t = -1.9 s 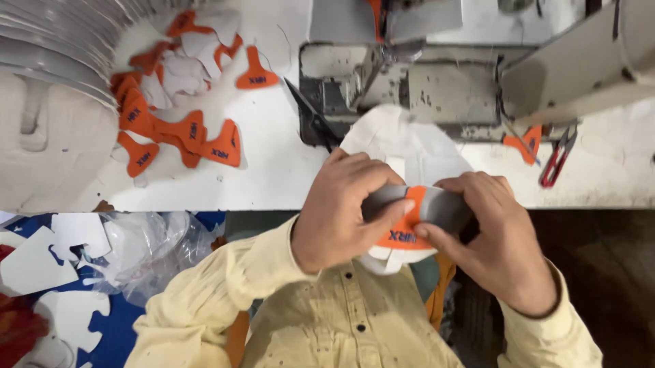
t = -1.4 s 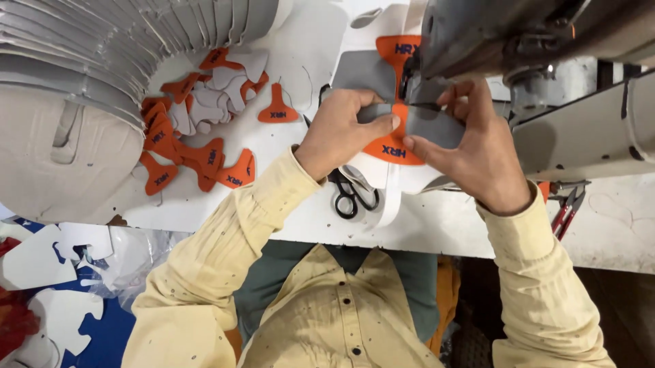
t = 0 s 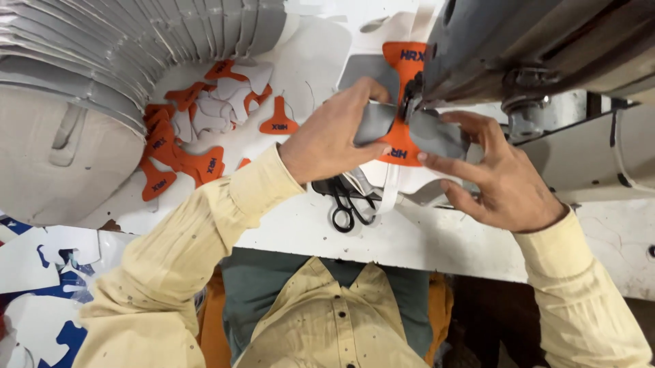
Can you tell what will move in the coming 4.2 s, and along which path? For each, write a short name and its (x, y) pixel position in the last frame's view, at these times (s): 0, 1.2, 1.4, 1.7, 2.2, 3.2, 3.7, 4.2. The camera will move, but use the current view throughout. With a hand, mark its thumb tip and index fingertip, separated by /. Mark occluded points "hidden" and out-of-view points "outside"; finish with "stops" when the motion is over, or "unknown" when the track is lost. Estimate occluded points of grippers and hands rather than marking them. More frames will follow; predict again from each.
white and grey shoe upper: (414, 151) (399, 112) (398, 109) (391, 109) (380, 120) (400, 158) stops
orange HRX patch: (398, 145) (395, 103) (395, 98) (394, 96) (383, 97) (387, 134) (383, 141) (383, 141)
white and grey shoe upper with orange patch: (389, 66) (389, 66) (389, 66) (389, 66) (389, 66) (389, 66) (389, 66) (312, 98)
black scissors: (345, 199) (345, 199) (345, 199) (345, 199) (345, 199) (345, 199) (319, 209) (352, 228)
left hand: (387, 147)/(380, 101) (390, 98)/(421, 58) (390, 90)/(423, 54) (382, 93)/(406, 57) (368, 104)/(367, 59) (386, 155)/(360, 129) (321, 206)/(309, 187) (297, 141)/(282, 118)
right hand: (445, 185)/(425, 160) (412, 171)/(407, 127) (409, 166)/(407, 123) (425, 158)/(414, 116) (448, 137)/(431, 122) (474, 123)/(476, 94) (314, 235)/(318, 219) (346, 256)/(353, 238)

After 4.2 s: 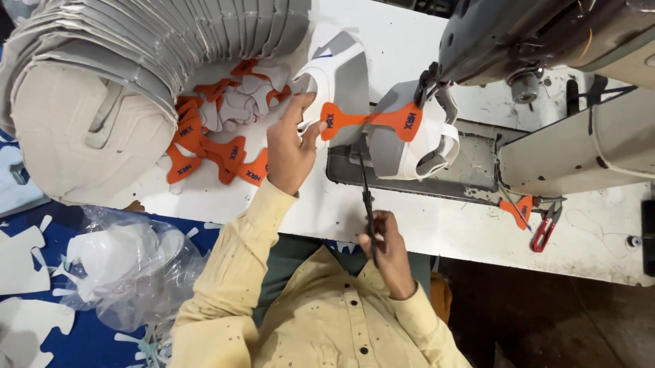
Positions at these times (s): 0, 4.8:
white and grey shoe upper: (411, 133) (424, 119)
orange HRX patch: (401, 121) (416, 85)
black scissors: (368, 204) (374, 158)
left hand: (326, 117)/(313, 98) (420, 98)/(439, 78)

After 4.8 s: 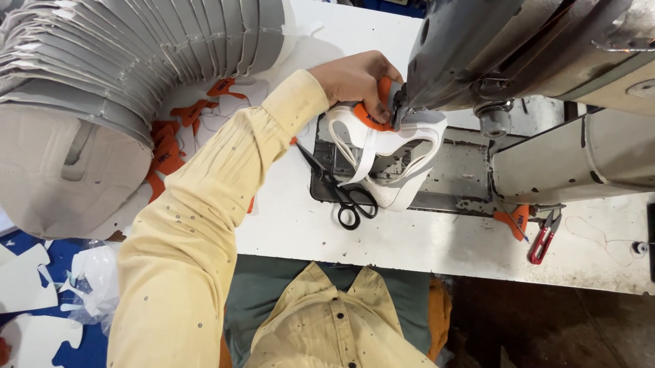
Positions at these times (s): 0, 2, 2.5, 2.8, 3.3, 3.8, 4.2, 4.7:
white and grey shoe upper: (389, 141) (377, 139) (377, 141) (379, 141) (391, 157) (390, 157) (387, 159) (391, 154)
orange HRX patch: (377, 108) (370, 104) (363, 122) (364, 123) (379, 147) (382, 146) (380, 132) (384, 141)
left hand: (382, 121)/(402, 97) (383, 119)/(389, 87) (374, 127)/(371, 99) (376, 129)/(374, 99) (382, 155)/(364, 129) (388, 174)/(384, 141) (373, 137)/(371, 132) (381, 153)/(382, 139)

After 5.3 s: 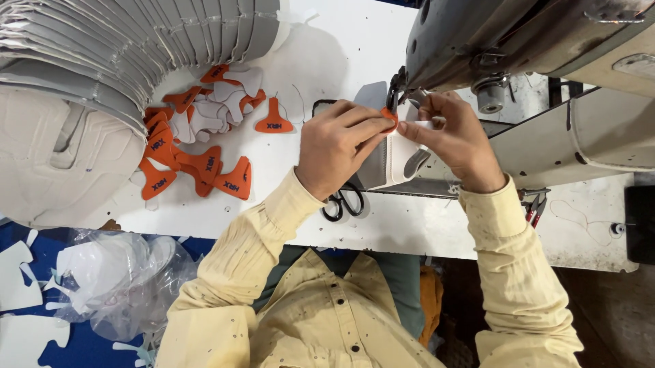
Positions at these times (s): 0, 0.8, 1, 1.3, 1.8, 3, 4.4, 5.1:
white and grey shoe upper: (392, 141) (392, 137) (394, 139) (396, 140) (393, 139) (384, 124) (387, 126) (393, 124)
orange HRX patch: (387, 121) (383, 128) (385, 131) (385, 133) (380, 133) (376, 103) (372, 88) (376, 120)
left hand: (385, 132)/(389, 121) (339, 130)/(345, 121) (375, 121)/(382, 116) (387, 126)/(387, 120) (387, 127)/(385, 119) (381, 113)/(375, 90) (339, 117)/(335, 81) (355, 151)/(366, 120)
right hand: (397, 129)/(425, 129) (403, 126)/(427, 116) (404, 126)/(426, 117) (439, 109)/(438, 108) (413, 166)/(438, 147) (385, 177)/(384, 145) (419, 138)/(409, 112) (432, 133)/(416, 113)

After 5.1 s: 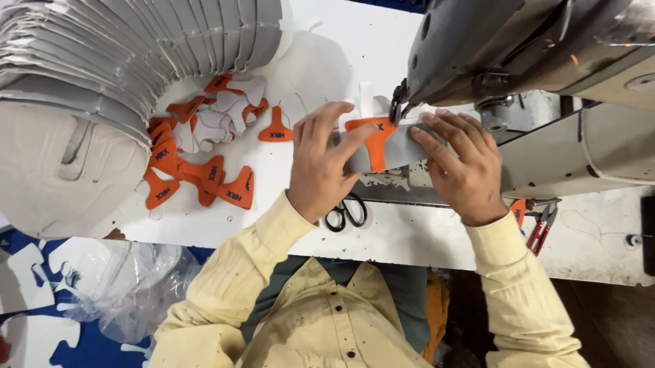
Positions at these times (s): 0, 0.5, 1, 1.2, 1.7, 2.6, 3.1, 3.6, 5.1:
white and grey shoe upper: (391, 141) (389, 143) (387, 139) (387, 138) (390, 120) (398, 101) (394, 86) stops
orange HRX patch: (374, 138) (379, 142) (385, 137) (386, 134) (388, 119) (384, 95) stops
white and grey shoe upper: (72, 158) (72, 158) (72, 158) (72, 158) (72, 158) (72, 158) (70, 159) (88, 212) (367, 245)
left hand: (354, 165)/(365, 135) (372, 186)/(376, 154) (384, 183)/(383, 147) (385, 178)/(386, 142) (369, 157)/(381, 125) (357, 129)/(372, 115) (80, 211)/(5, 231) (16, 284)/(16, 287) (320, 260)/(318, 235)
right hand: (433, 147)/(416, 128) (434, 126)/(417, 120) (442, 119)/(418, 110) (440, 115)/(423, 108) (444, 115)/(428, 105) (616, 205)/outside (457, 238)/(452, 225) (395, 246)/(383, 239) (387, 306)/(390, 280)

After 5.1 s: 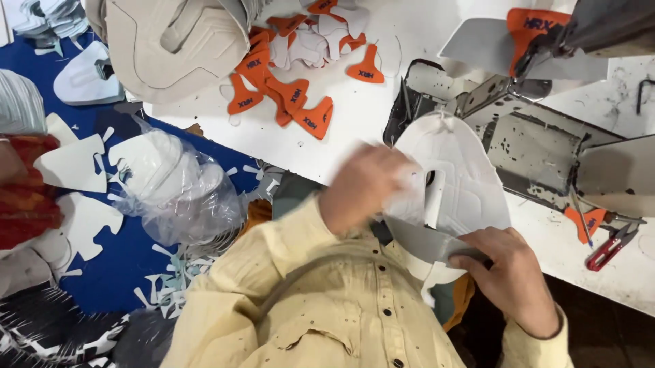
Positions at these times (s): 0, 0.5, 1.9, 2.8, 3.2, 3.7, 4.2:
white and grey shoe upper: (445, 199) (493, 192) (507, 178) (512, 181) (510, 182) (499, 210) (510, 126)
orange HRX patch: (314, 118) (318, 116) (478, 230) (481, 236) (475, 236) (490, 247) (494, 111)
left hand: (405, 192)/(413, 166) (321, 124)/(310, 111) (486, 219)/(478, 215) (499, 220)/(503, 194) (489, 229)/(484, 208) (501, 230)/(499, 209) (504, 89)/(489, 80)
right hand: (450, 262)/(461, 239) (506, 250)/(523, 228) (510, 224)/(499, 220) (496, 225)/(497, 227) (493, 230)/(496, 224) (504, 254)/(540, 225) (511, 114)/(576, 65)

